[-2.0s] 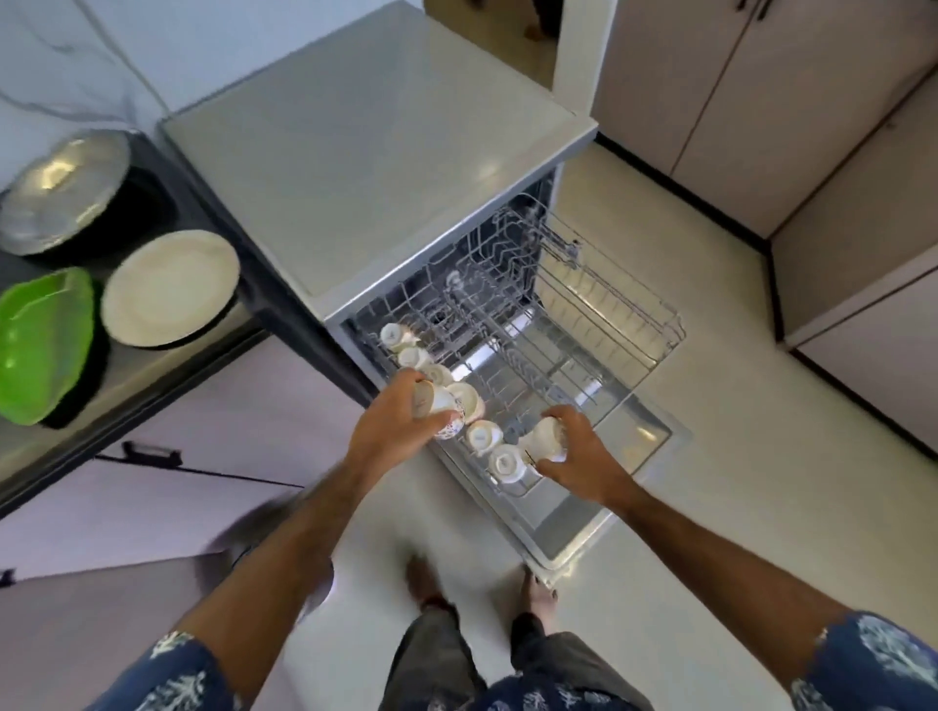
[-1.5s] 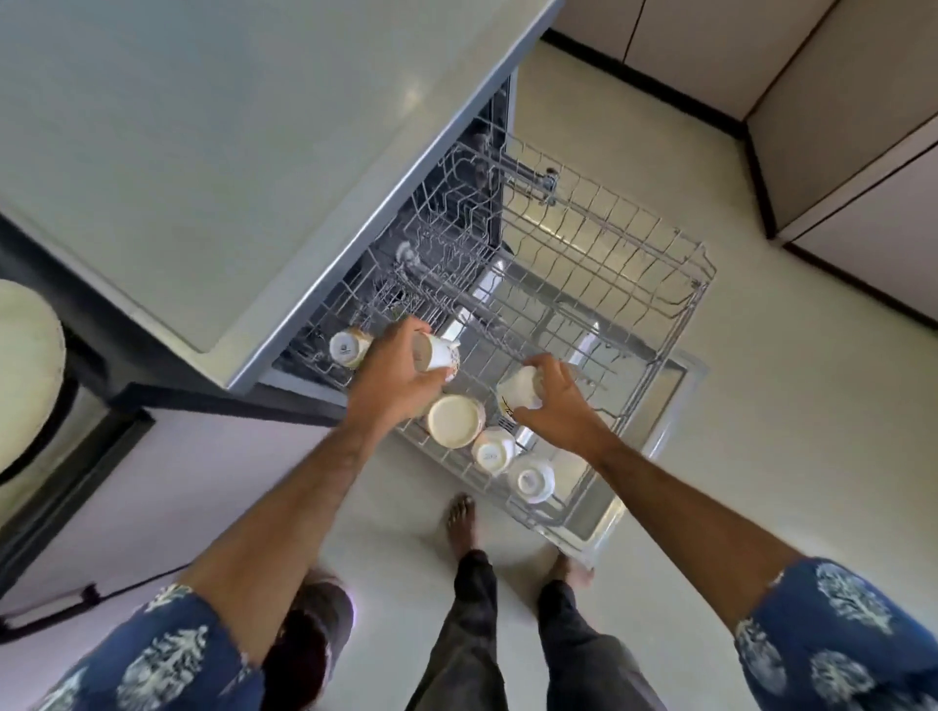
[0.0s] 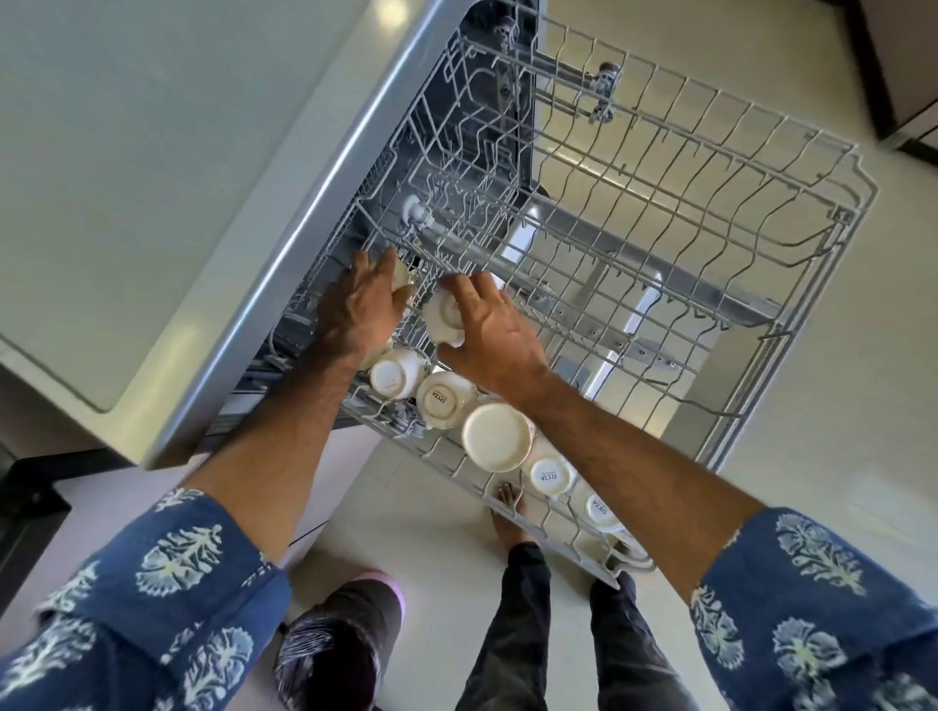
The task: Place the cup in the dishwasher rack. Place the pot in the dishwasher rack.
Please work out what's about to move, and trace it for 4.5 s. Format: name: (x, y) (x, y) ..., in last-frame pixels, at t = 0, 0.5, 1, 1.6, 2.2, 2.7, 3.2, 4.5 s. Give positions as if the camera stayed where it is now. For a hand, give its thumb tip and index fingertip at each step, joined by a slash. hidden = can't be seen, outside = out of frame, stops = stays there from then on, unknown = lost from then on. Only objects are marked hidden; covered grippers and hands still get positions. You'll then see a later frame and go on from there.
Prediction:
small white cup: (444, 314) (418, 311) (417, 314) (432, 321) stops
left hand: (411, 281)/(392, 242) (374, 287)/(378, 247) (381, 288)/(378, 247) (391, 335)/(385, 284) outside/(282, 689) unknown
right hand: (442, 348)/(446, 277) (410, 343)/(425, 281) (416, 350)/(413, 288) (433, 336)/(444, 280) outside/(334, 579) unknown

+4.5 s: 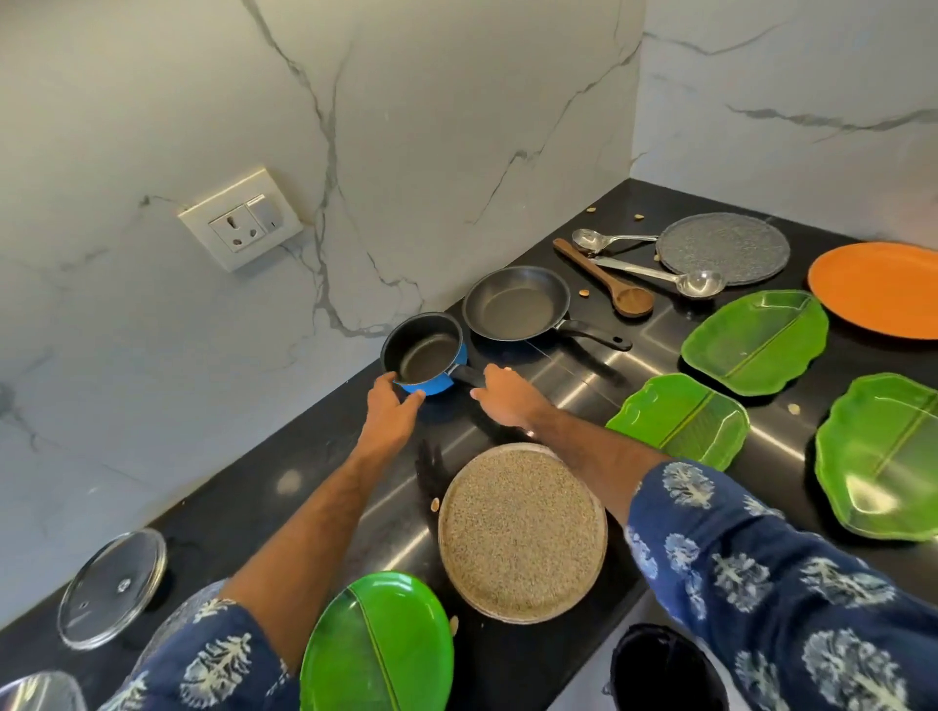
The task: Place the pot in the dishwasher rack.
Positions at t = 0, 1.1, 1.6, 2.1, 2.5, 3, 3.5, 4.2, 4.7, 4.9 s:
left hand: (420, 391)/(396, 374) outside unknown

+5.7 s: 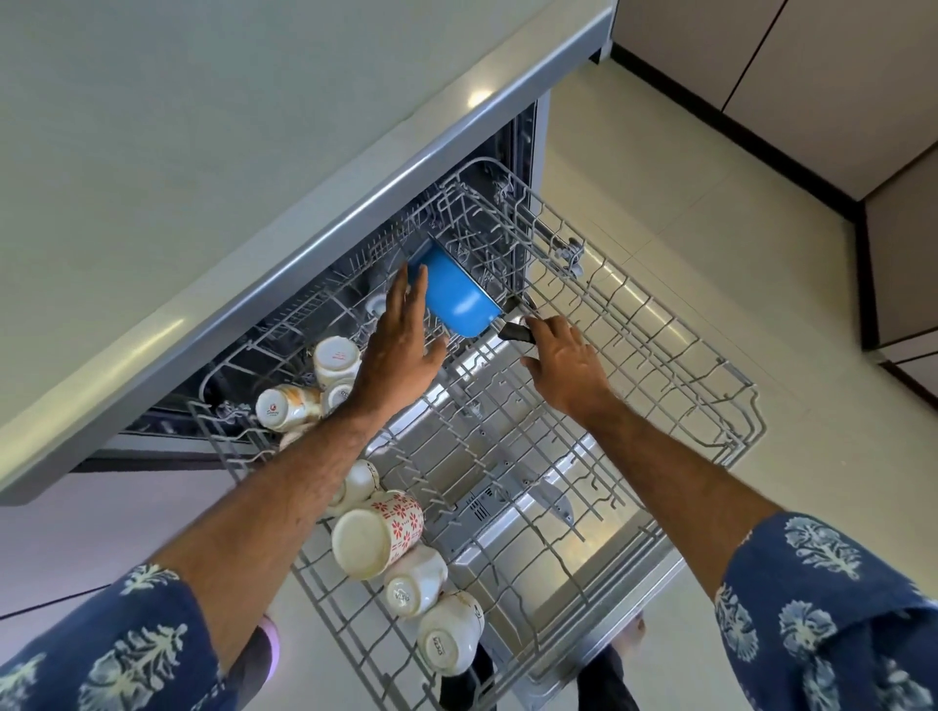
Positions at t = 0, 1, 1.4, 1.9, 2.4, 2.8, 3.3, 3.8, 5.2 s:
black and blue frying pan: hidden outside outside outside outside hidden hidden outside (448, 424)
left hand: (444, 338)/(418, 264) outside unknown
right hand: (524, 364)/(533, 320) outside unknown

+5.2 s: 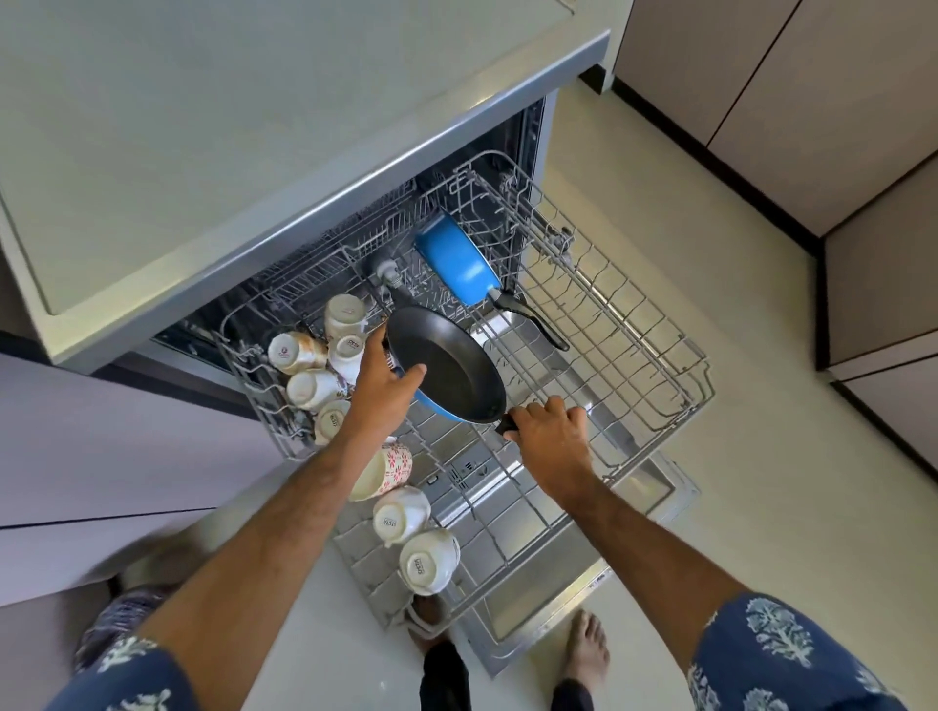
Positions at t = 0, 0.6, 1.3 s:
black and blue frying pan: (446, 365) (452, 371) (303, 468)
left hand: (425, 371)/(397, 327) (433, 377)/(389, 335) outside
right hand: (510, 431)/(516, 418) (518, 436)/(519, 405) outside

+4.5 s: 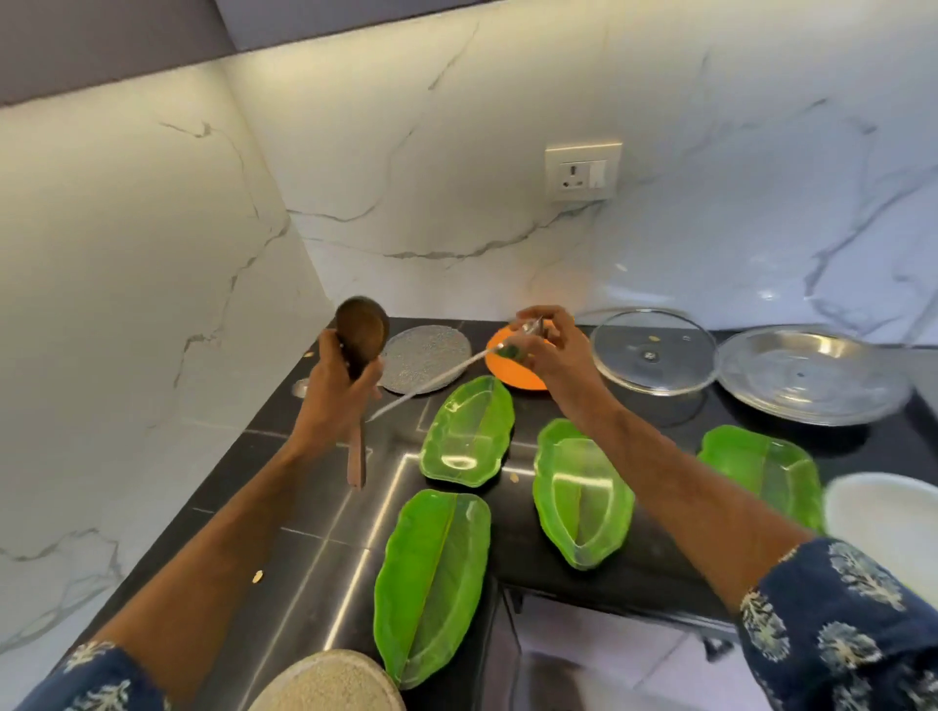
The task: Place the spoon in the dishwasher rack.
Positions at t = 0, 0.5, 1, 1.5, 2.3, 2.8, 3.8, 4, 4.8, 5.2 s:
wooden spoon: (358, 378) outside hidden hidden hidden hidden hidden hidden hidden hidden
long steel serving spoon: (457, 368) outside hidden hidden hidden hidden outside outside outside outside
left hand: (378, 358)/(352, 350) outside/(913, 439) outside unknown
right hand: (511, 340)/(520, 320) outside unknown

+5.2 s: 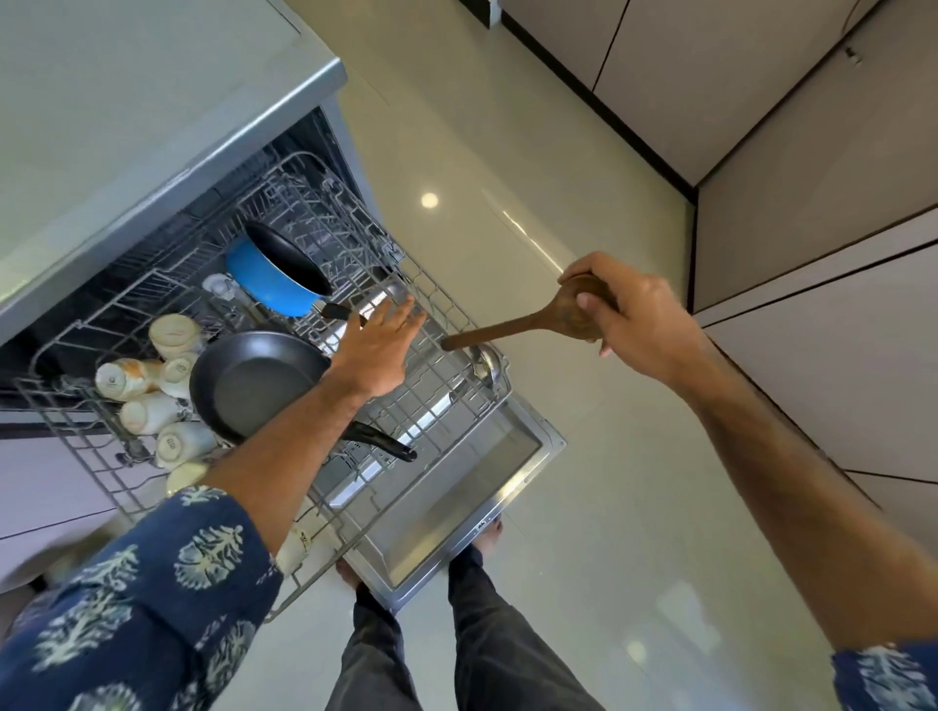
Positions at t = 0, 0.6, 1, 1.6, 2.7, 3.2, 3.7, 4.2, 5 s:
wooden spoon: (535, 321) (456, 316) (439, 329) (429, 336) outside hidden hidden hidden hidden
left hand: (398, 363)/(423, 303) (398, 373)/(412, 311) (401, 376)/(411, 312) (402, 383)/(403, 316) outside unknown
right hand: (587, 296)/(569, 281) (490, 287)/(478, 279) (447, 319)/(450, 315) (439, 347)/(441, 323) outside unknown

